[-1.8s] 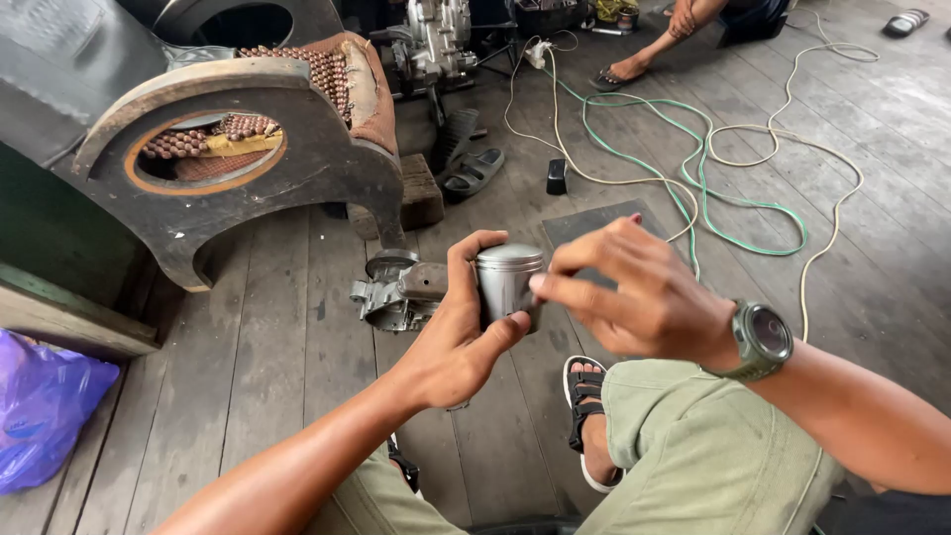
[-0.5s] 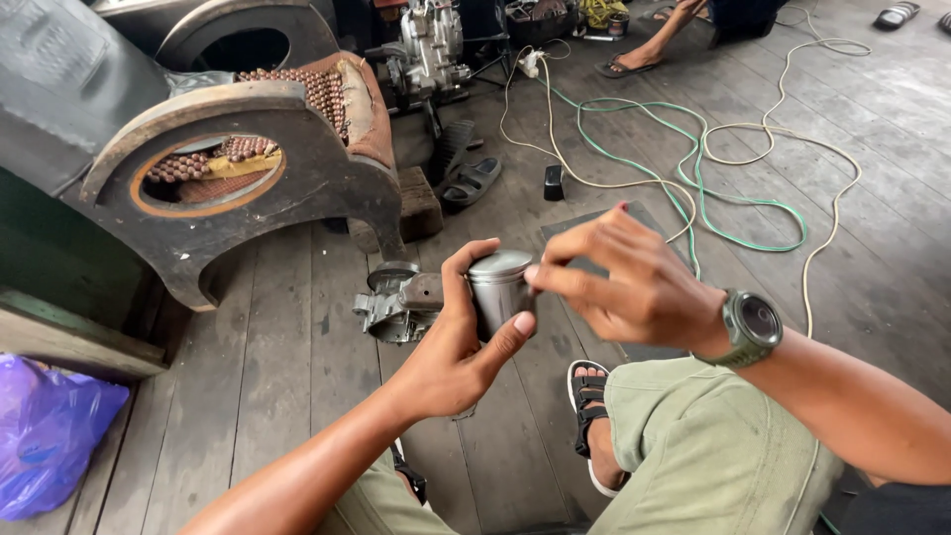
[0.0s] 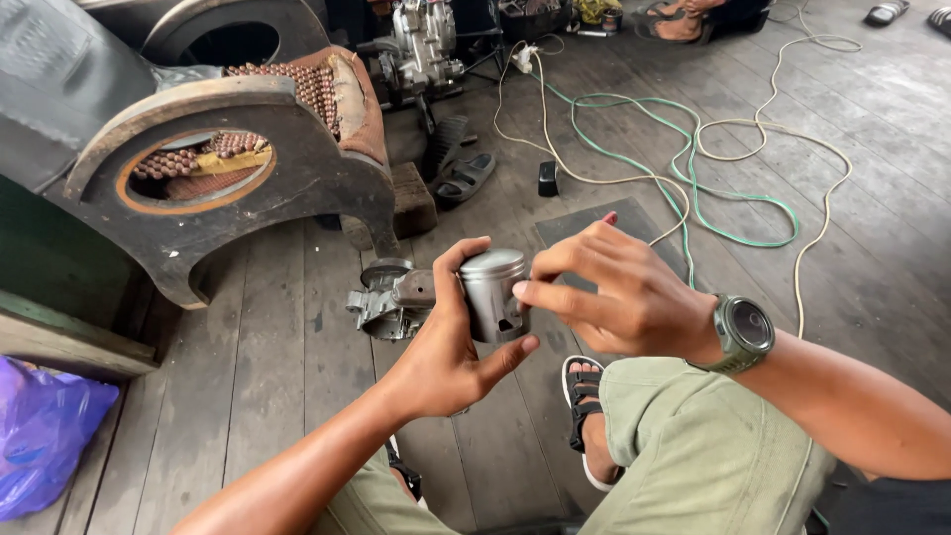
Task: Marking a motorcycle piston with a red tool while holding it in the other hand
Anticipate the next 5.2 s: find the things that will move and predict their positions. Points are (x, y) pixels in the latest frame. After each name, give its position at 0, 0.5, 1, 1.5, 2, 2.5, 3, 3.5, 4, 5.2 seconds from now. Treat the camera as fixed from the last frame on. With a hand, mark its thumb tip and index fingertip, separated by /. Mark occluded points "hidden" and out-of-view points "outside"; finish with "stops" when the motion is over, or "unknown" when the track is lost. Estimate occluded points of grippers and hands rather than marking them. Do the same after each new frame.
thin red tool: (608, 221) (602, 211) (594, 212) (582, 224) (584, 218) (583, 220) (582, 221) (576, 218) stops
right hand: (552, 288)/(523, 295) (556, 272)/(531, 277) (551, 271)/(529, 277) (546, 287)/(522, 294) (552, 273)/(524, 270) (546, 266)/(534, 262) (547, 276)/(532, 273) (548, 262)/(531, 260) (544, 270)/(530, 266) (544, 276)/(521, 273)

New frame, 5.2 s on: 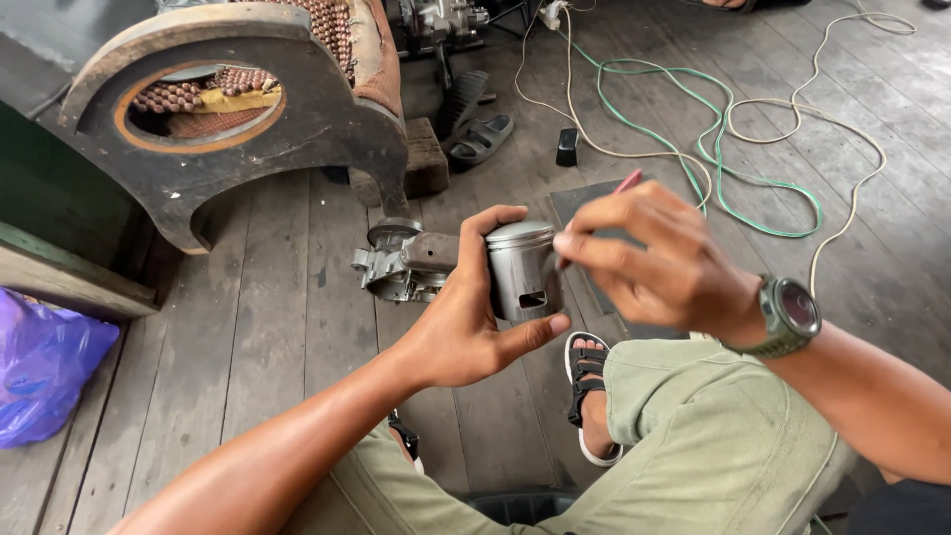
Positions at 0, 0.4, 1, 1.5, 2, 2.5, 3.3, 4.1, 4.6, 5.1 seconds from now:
thin red tool: (626, 186) (629, 184) (634, 181) (627, 203) (641, 181) (612, 212) (603, 189) (594, 212) (593, 210) (608, 194)
right hand: (585, 251)/(563, 245) (588, 238)/(572, 227) (594, 245)/(571, 235) (588, 267)/(568, 256) (599, 240)/(579, 232) (594, 278)/(571, 265) (592, 245)/(573, 234) (590, 281)/(574, 265) (586, 283)/(568, 264) (588, 252)/(575, 242)

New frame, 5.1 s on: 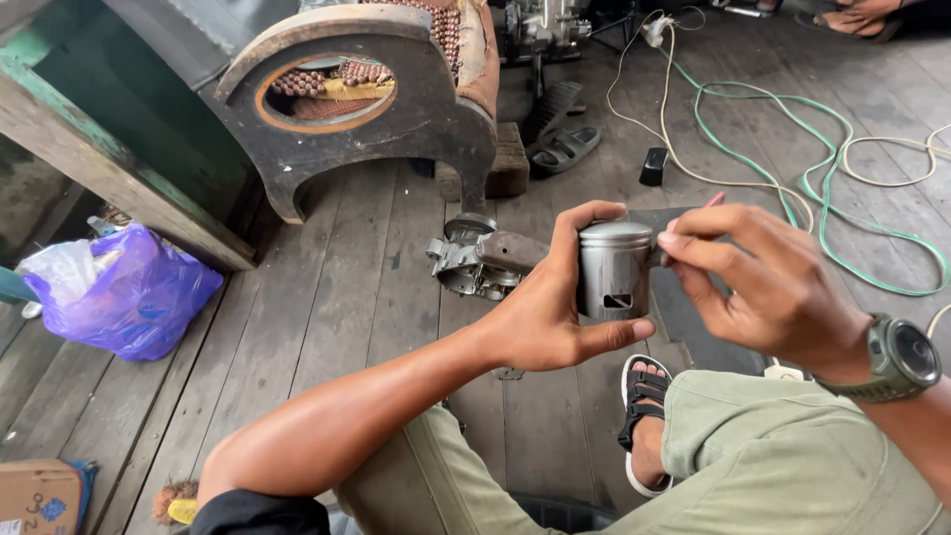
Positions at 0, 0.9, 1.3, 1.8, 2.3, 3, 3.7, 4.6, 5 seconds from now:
thin red tool: (713, 202) (727, 196) (716, 210) (734, 193) (724, 210) (747, 192) (743, 200) hidden hidden
left hand: (646, 334)/(620, 216) (649, 337)/(623, 219) (646, 334)/(622, 218) (651, 333)/(625, 218) (647, 331)/(623, 218) (649, 331)/(625, 217) (650, 334)/(624, 218) (623, 261)/(615, 218) (643, 311)/(616, 215)
right hand: (681, 257)/(671, 245) (686, 254)/(672, 242) (674, 276)/(658, 262) (687, 252)/(672, 241) (671, 275)/(658, 263) (683, 253)/(670, 237) (686, 257)/(669, 236) (695, 237)/(698, 218) (669, 275)/(661, 260)

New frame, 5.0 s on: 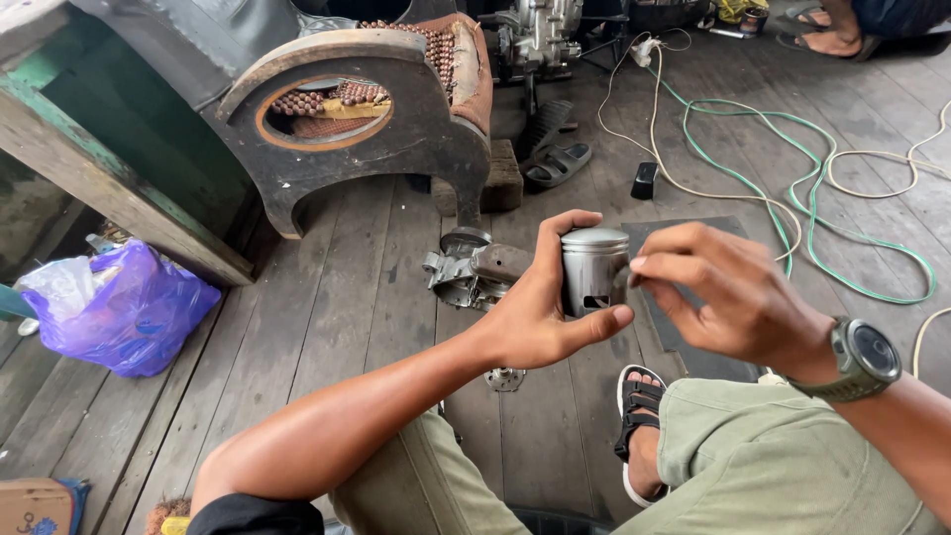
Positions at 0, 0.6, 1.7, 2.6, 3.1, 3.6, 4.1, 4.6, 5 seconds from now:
thin red tool: hidden (701, 217) (694, 220) (696, 218) (717, 201) (715, 222) (714, 206) (719, 215) (726, 199)
right hand: (650, 282)/(641, 267) (662, 281)/(643, 272) (662, 285)/(643, 276) (662, 283)/(639, 273) (670, 255)/(655, 245) (659, 289)/(637, 283) (665, 262)/(651, 252) (665, 281)/(639, 275) (671, 257)/(651, 247)

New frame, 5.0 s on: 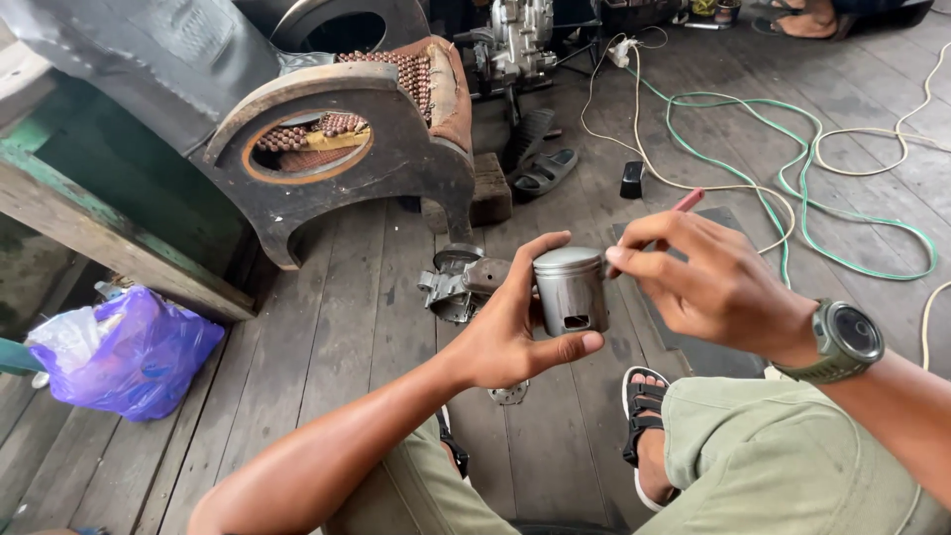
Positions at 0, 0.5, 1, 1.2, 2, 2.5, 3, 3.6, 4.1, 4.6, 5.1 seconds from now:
thin red tool: (684, 205) (655, 236) (671, 208) (666, 214) (669, 210) (672, 221) (670, 213) (678, 214) (668, 220) (670, 222) (681, 208)
left hand: (596, 345)/(571, 240) (594, 345)/(568, 240) (595, 345)/(570, 242) (594, 343)/(571, 241) (596, 345)/(572, 243) (596, 343)/(572, 243) (598, 345)/(572, 241) (597, 345)/(574, 244) (597, 337)/(568, 233) (595, 337)/(575, 242) (591, 322)/(565, 232)
right hand: (638, 265)/(616, 258) (643, 311)/(596, 308) (632, 273)/(612, 262) (636, 285)/(602, 276) (632, 274)/(610, 264) (633, 293)/(602, 286) (633, 280)/(609, 272) (634, 268)/(615, 257) (631, 287)/(609, 275) (631, 288)/(611, 275) (633, 263)/(617, 251)

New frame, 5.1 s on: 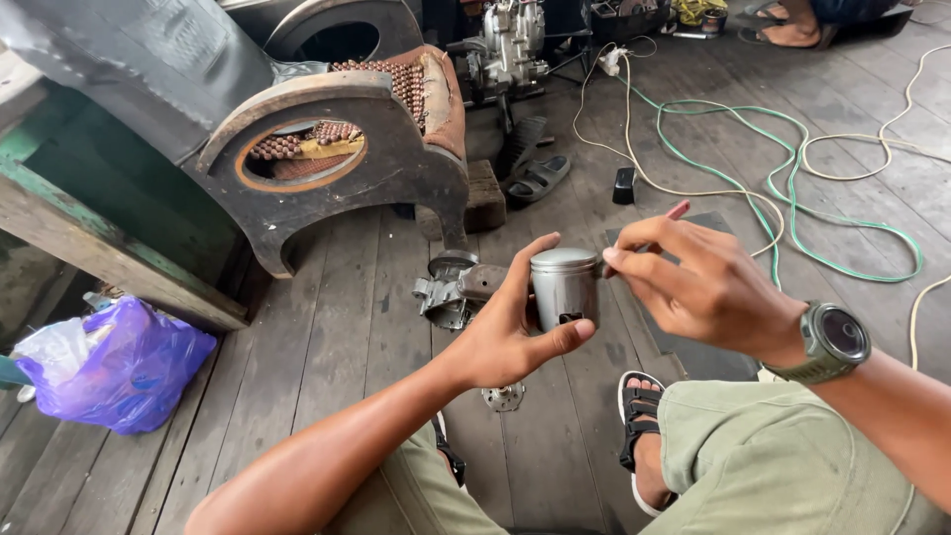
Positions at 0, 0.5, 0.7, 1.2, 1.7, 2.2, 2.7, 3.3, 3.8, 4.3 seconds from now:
thin red tool: (673, 214) (655, 236) (672, 221) (656, 229) (664, 239) (671, 213) (653, 247) (650, 246) (677, 216) (649, 240)
left hand: (587, 328)/(559, 238) (586, 330)/(551, 230) (584, 328)/(553, 233) (587, 332)/(553, 231) (588, 341)/(551, 239) (592, 347)/(565, 251) (586, 342)/(561, 237) (587, 343)/(563, 248) (590, 349)/(571, 251) (594, 351)/(571, 247)
right hand: (627, 268)/(611, 257) (626, 304)/(591, 302) (622, 278)/(603, 266) (620, 287)/(590, 273) (619, 295)/(592, 284) (626, 269)/(606, 259) (618, 317)/(587, 308) (621, 325)/(584, 316) (624, 275)/(599, 265) (613, 331)/(584, 314)

